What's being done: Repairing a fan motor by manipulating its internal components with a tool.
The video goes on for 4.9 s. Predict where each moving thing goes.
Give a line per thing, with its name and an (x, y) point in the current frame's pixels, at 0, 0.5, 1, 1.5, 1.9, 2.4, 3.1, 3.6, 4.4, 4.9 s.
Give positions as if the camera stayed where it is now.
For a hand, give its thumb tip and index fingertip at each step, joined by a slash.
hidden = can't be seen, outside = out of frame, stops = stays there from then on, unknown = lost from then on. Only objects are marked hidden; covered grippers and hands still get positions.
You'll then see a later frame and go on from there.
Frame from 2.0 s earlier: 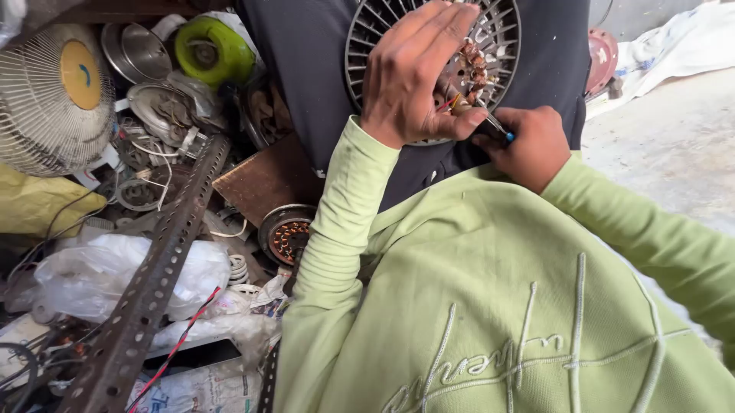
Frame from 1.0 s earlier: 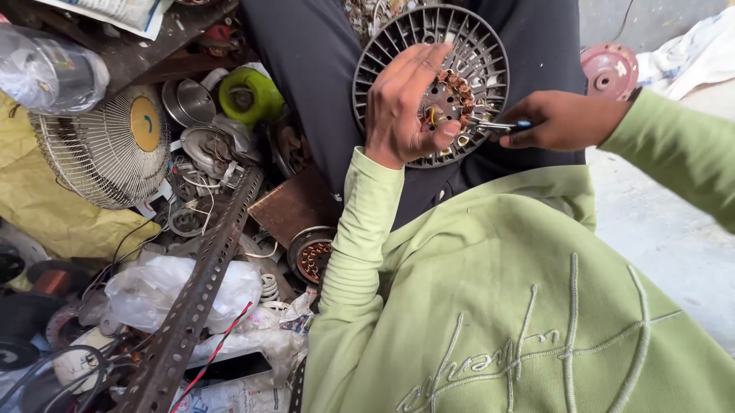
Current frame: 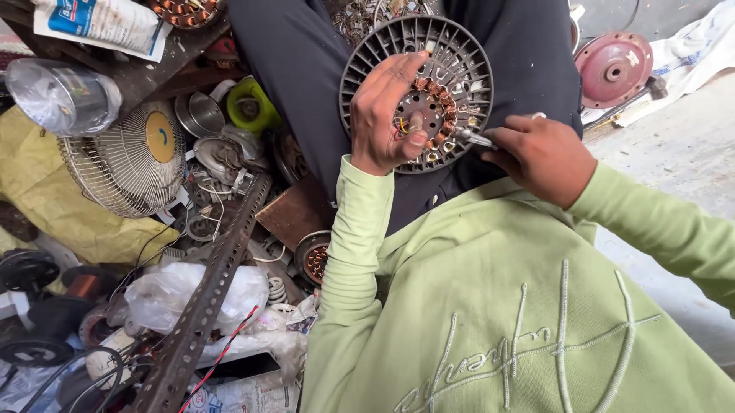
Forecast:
copper-wound fan motor on round black grille: (420, 108) (416, 110) (403, 115) (395, 118) (402, 116) (408, 118) (404, 115) (407, 116) (399, 110) (394, 117)
blue-handled pliers: (480, 140) (489, 133) (488, 137) (480, 141) (486, 144) (478, 149) (485, 133) (502, 147) (489, 135) (504, 135)
left hand: (424, 136)/(420, 53) (428, 140)/(419, 56) (428, 142)/(413, 63) (425, 152)/(407, 63) (430, 145)/(414, 63) (428, 148)/(413, 65) (419, 137)/(390, 60) (435, 144)/(415, 53) (434, 137)/(415, 49) (427, 143)/(408, 59)
right hand: (487, 158)/(488, 138) (500, 150)/(507, 144) (499, 153)/(507, 149) (471, 166)/(486, 143) (490, 185)/(476, 171) (463, 168)/(483, 159) (506, 122)/(500, 143) (493, 154)/(511, 166) (487, 145)/(500, 153) (493, 156)/(503, 136)

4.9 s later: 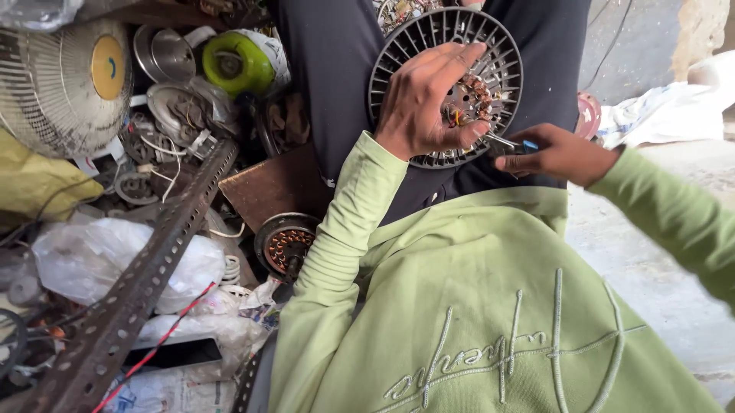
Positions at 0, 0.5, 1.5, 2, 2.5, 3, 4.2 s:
copper-wound fan motor on round black grille: (452, 96) (468, 99) (470, 101) (459, 103) (458, 100) (456, 105) (454, 98)
blue-handled pliers: (514, 146) (497, 162) (500, 143) (504, 147) (493, 151) (503, 154) (484, 137)
left hand: (488, 127)/(478, 43) (500, 138)/(485, 51) (490, 127)/(476, 46) (493, 135)/(479, 50) (491, 136)/(471, 45) (484, 131)/(461, 51) (474, 124)/(459, 38)
right hand: (503, 162)/(510, 147) (482, 193)/(499, 182) (508, 159)/(515, 154) (491, 165)/(505, 152) (474, 173)/(488, 159) (488, 172)/(502, 151) (493, 157)/(490, 138)

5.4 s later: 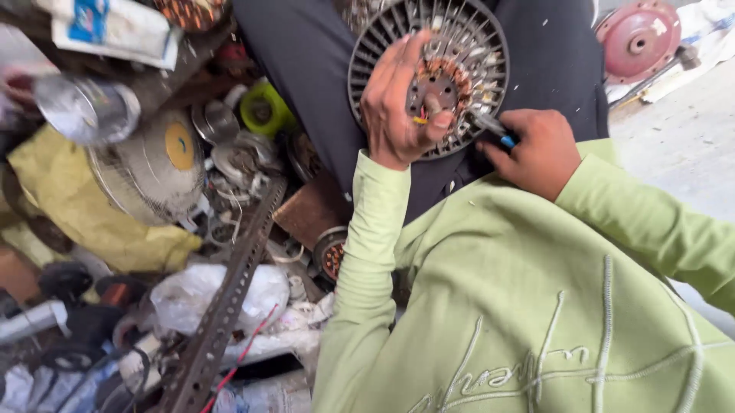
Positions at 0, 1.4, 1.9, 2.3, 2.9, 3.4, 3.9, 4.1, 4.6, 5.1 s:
copper-wound fan motor on round black grille: (433, 84) (428, 93) (433, 93) (430, 96) (420, 101) (414, 92) (422, 105) (427, 104) (426, 97) (418, 101)
blue-handled pliers: (495, 131) (503, 131) (499, 141) (503, 124) (504, 127) (502, 133) (499, 142) (502, 134) (490, 116) (515, 123)
left hand: (448, 117)/(417, 30) (445, 122)/(413, 41) (440, 125)/(413, 41) (442, 125)/(413, 45) (442, 131)/(413, 48) (450, 132)/(398, 43) (436, 140)/(384, 71) (445, 145)/(387, 74) (444, 134)/(420, 45) (444, 135)/(414, 43)
right hand: (482, 148)/(502, 141) (498, 168)/(506, 161) (494, 156)/(499, 134) (521, 140)/(520, 124) (494, 155)/(506, 129) (489, 156)/(509, 144) (497, 157)/(502, 137) (516, 152)/(514, 131) (506, 136)/(506, 125) (509, 160)/(510, 135)

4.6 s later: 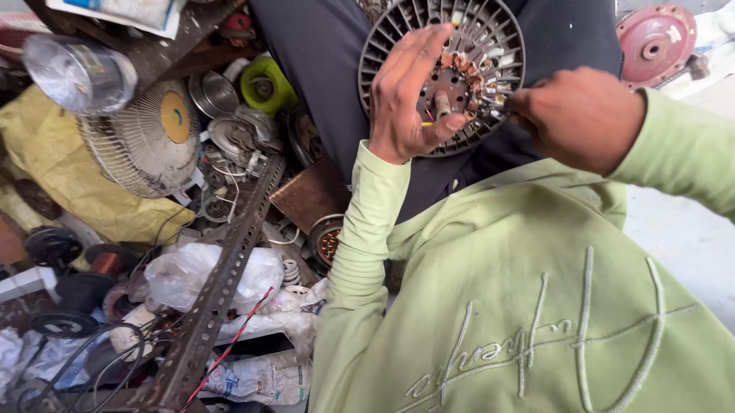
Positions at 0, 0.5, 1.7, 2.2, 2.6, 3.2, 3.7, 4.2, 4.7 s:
copper-wound fan motor on round black grille: (446, 80) (437, 84) (441, 85) (434, 102) (438, 95) (436, 100) (424, 79) (420, 83) (414, 83)
blue-handled pliers: (504, 104) (525, 114) (491, 132) (498, 117) (517, 91) (499, 90) (538, 98) (505, 111) (499, 83)
left hand: (463, 119)/(443, 24) (462, 121)/(437, 22) (451, 126)/(443, 24) (443, 132)/(421, 36) (449, 124)/(431, 23) (453, 117)/(441, 13) (444, 89)/(426, 6) (444, 106)/(429, 6) (433, 95)/outside
right hand: (519, 126)/(520, 116) (518, 151)/(521, 126) (490, 144)/(502, 142) (503, 131)/(508, 117) (526, 107)/(524, 99) (505, 99)/(510, 93) (549, 113)/(549, 104) (503, 102)/(511, 95) (486, 101)/(499, 63)

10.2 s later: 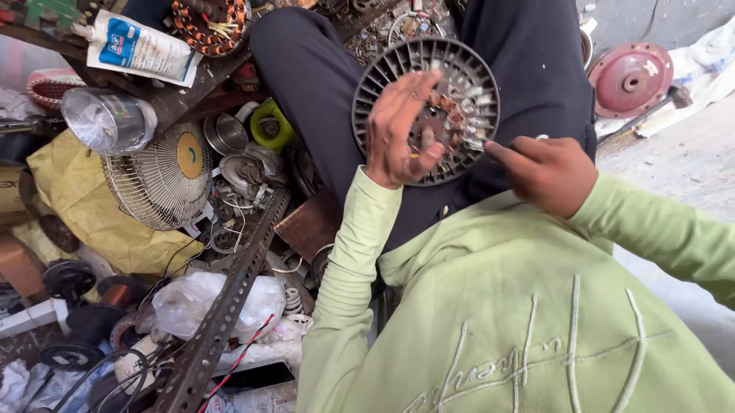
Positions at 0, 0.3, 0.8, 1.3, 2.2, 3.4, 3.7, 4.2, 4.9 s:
blue-handled pliers: (482, 146) (475, 143) (495, 149) (486, 156) (478, 163) (493, 152) (478, 146) (495, 166) (495, 157)
left hand: (438, 140)/(433, 68) (435, 138)/(432, 67) (442, 145)/(435, 67) (441, 147)/(434, 72) (447, 154)/(441, 75) (445, 154)/(438, 76) (444, 153)/(435, 75) (443, 156)/(436, 79) (450, 152)/(435, 75)
right hand: (516, 178)/(488, 144) (509, 182)/(483, 148) (492, 172)/(486, 150) (496, 198)/(488, 186) (466, 181)/(485, 179) (514, 177)/(507, 168) (501, 178)/(495, 163) (498, 183)/(487, 160) (504, 177)/(496, 177)

